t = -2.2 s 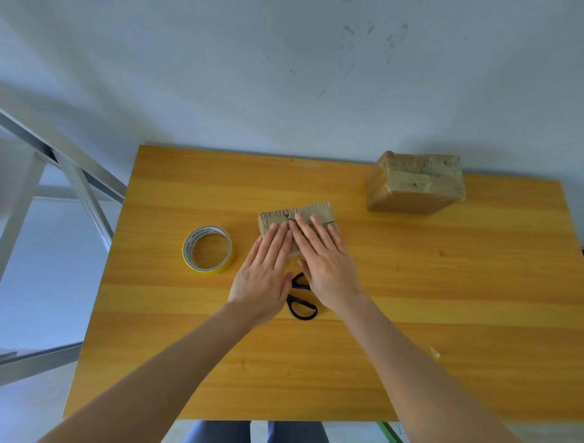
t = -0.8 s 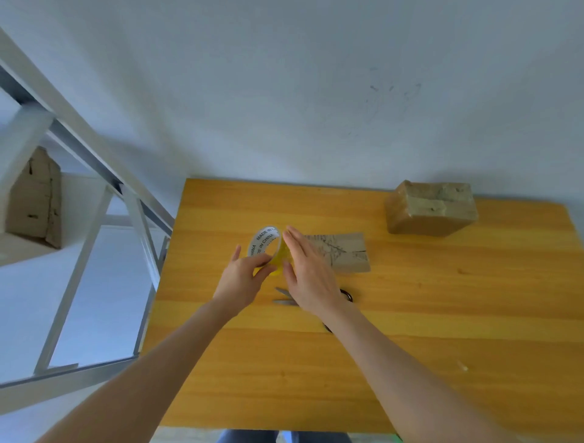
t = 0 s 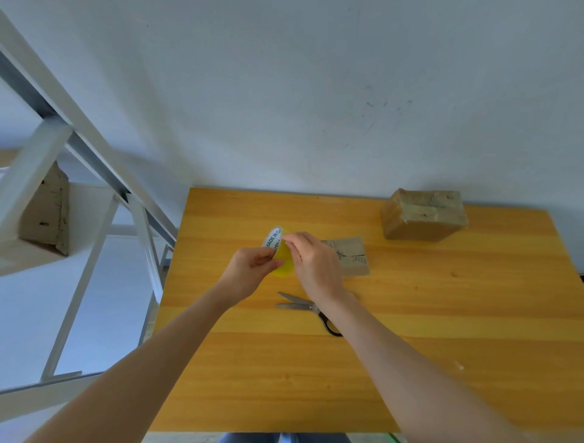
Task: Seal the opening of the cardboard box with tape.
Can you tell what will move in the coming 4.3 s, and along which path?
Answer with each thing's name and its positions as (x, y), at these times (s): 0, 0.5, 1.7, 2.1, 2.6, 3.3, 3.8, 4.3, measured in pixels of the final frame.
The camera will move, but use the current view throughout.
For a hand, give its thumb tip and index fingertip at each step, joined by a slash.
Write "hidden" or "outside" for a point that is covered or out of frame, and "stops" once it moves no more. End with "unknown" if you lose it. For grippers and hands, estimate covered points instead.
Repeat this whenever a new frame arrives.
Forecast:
small plain cardboard box: (339, 256) (339, 256) (339, 256) (339, 256) (339, 256) (315, 246) (325, 247) (297, 236)
yellow tape roll: (277, 252) (277, 256) (279, 261) (268, 264) (269, 262) (272, 259) (271, 256) (256, 236)
left hand: (281, 259)/(273, 267) (274, 266)/(269, 274) (282, 249)/(257, 257) (286, 259)/(264, 262) (285, 254)/(265, 245) (287, 253)/(270, 246) (288, 251)/(263, 255) (268, 224)/(240, 225)
right hand: (292, 245)/(286, 237) (289, 242)/(290, 237) (311, 242)/(311, 242) (321, 249)/(321, 251) (319, 246)/(320, 251) (323, 236)/(335, 235) (311, 272)/(305, 231) (300, 267)/(308, 221)

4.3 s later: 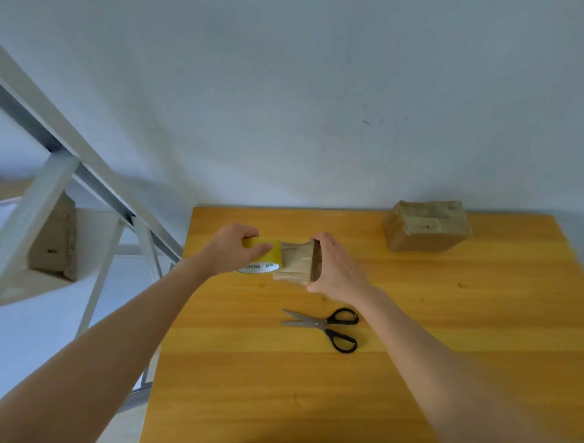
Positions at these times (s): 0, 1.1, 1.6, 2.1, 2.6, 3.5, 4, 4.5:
small plain cardboard box: (297, 261) (332, 270) (337, 275) (326, 272) (311, 273) (328, 264) stops
yellow tape roll: (259, 256) (277, 263) (282, 267) (290, 263) (297, 248) (277, 251) (278, 260) (283, 261)
left hand: (271, 243)/(242, 246) (301, 258)/(279, 259) (313, 260)/(293, 261) (312, 271)/(287, 261) (271, 253)/(289, 228) (248, 252)/(286, 220) (255, 260)/(299, 232) (262, 262)/(303, 231)
right hand: (303, 285)/(310, 238) (329, 296)/(338, 250) (321, 302)/(329, 232) (313, 275)/(304, 234) (304, 284)/(318, 241) (328, 288)/(342, 247) (333, 291)/(346, 250) (315, 293)/(334, 234)

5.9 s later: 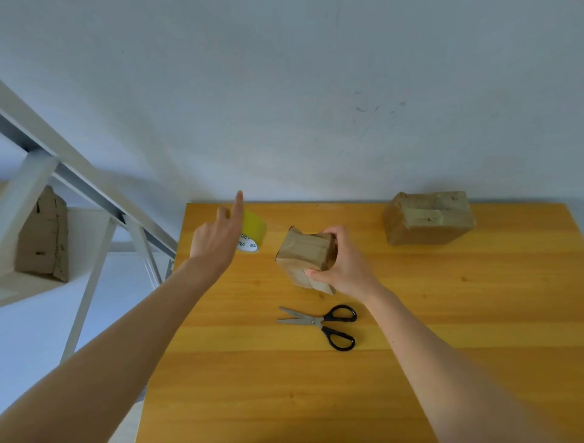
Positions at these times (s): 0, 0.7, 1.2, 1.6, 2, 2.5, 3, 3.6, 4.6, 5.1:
small plain cardboard box: (306, 258) (321, 267) (333, 271) (318, 270) (321, 267) (330, 268) stops
yellow tape roll: (248, 231) (272, 251) (289, 256) (304, 253) (304, 248) (318, 258) (326, 256) (325, 259) (318, 261) (319, 255)
black-handled scissors: (318, 322) (318, 322) (318, 322) (318, 322) (318, 322) (318, 322) (318, 322) (348, 323) (355, 294) (354, 287)
left hand: (219, 236)/(237, 186) (242, 252)/(282, 215) (261, 253)/(282, 219) (272, 250)/(299, 219) (269, 239)/(320, 215) (317, 272)/(326, 240) (328, 258)/(323, 241) (332, 261)/(328, 242) (329, 267)/(328, 248) (321, 266)/(324, 245)
right hand: (304, 271)/(321, 235) (319, 286)/(335, 246) (339, 287)/(345, 243) (326, 293)/(344, 251) (329, 284)/(343, 251) (340, 290)/(364, 257) (342, 332)/(336, 311) (331, 338)/(348, 335) (341, 296)/(358, 324) (339, 291)/(356, 317)

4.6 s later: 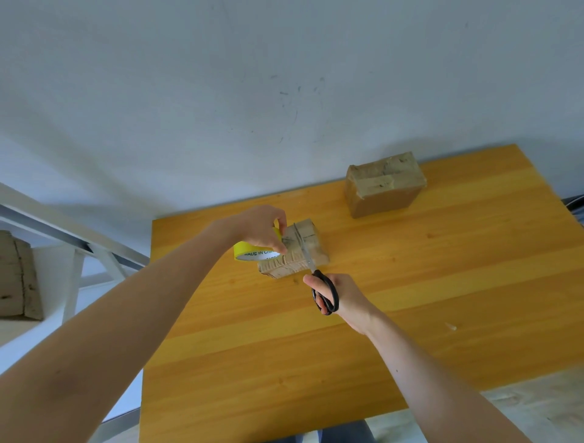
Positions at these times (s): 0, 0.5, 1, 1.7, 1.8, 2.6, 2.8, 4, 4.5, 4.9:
yellow tape roll: (257, 245) (255, 238) (245, 250) (226, 268) (224, 270) (242, 281) stops
black-handled scissors: (314, 270) (309, 264) (317, 261) (316, 270) (316, 271) (320, 275) (319, 275) (325, 312) (307, 308) (305, 303)
left hand: (288, 250)/(285, 233) (278, 251)/(277, 231) (262, 235)/(249, 238) (242, 271)/(238, 271) (243, 275)/(242, 273) (288, 273)/(262, 232) (288, 269)/(264, 231) (282, 259)/(260, 224) (285, 265)/(278, 233) (294, 271)/(279, 237)
right hand: (301, 276)/(322, 299) (295, 271)/(318, 292) (303, 263)/(314, 281) (300, 280)/(327, 288) (301, 288)/(327, 285) (303, 293)/(331, 289) (299, 288)/(327, 292) (324, 328)/(340, 299) (326, 304)/(321, 289) (297, 267)/(307, 232)

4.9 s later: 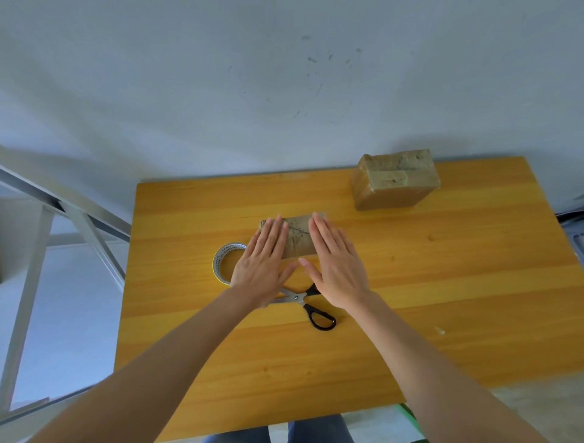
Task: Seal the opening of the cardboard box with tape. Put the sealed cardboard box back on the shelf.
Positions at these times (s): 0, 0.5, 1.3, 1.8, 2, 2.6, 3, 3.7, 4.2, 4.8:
small plain cardboard box: (296, 236) (293, 233) (295, 235) (414, 238) (467, 224) (477, 174) (469, 181) stops
left hand: (296, 260)/(282, 221) (285, 244)/(275, 209) (283, 258)/(284, 236) (391, 260)/(414, 237) (452, 234)/(485, 213) (462, 187)/(480, 160) (480, 197)/(481, 165) outside outside outside
right hand: (299, 256)/(312, 220) (304, 236)/(320, 208) (323, 269)/(300, 229) (435, 280)/(421, 238) (482, 268)/(470, 226) (485, 185)/(483, 162) (498, 198)/(496, 169) outside outside outside

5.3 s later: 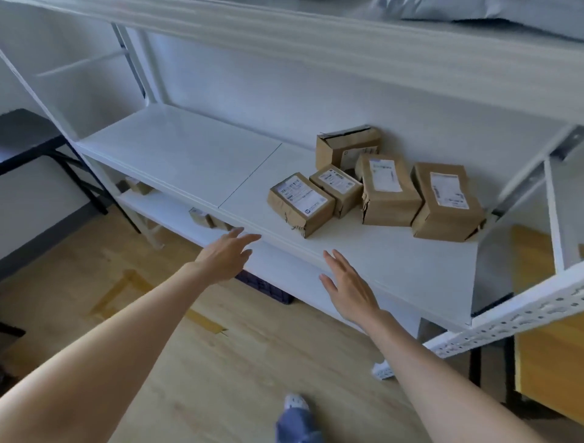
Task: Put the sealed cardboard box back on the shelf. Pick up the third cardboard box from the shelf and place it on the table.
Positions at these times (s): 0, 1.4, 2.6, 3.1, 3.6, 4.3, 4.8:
cardboard box with white shipping label: (300, 204) (307, 222) outside outside outside outside outside
left hand: (251, 245)/(260, 230) (282, 226)/(292, 200) outside outside outside outside outside
right hand: (323, 271)/(326, 248) (303, 224)/(323, 209) outside outside outside outside outside

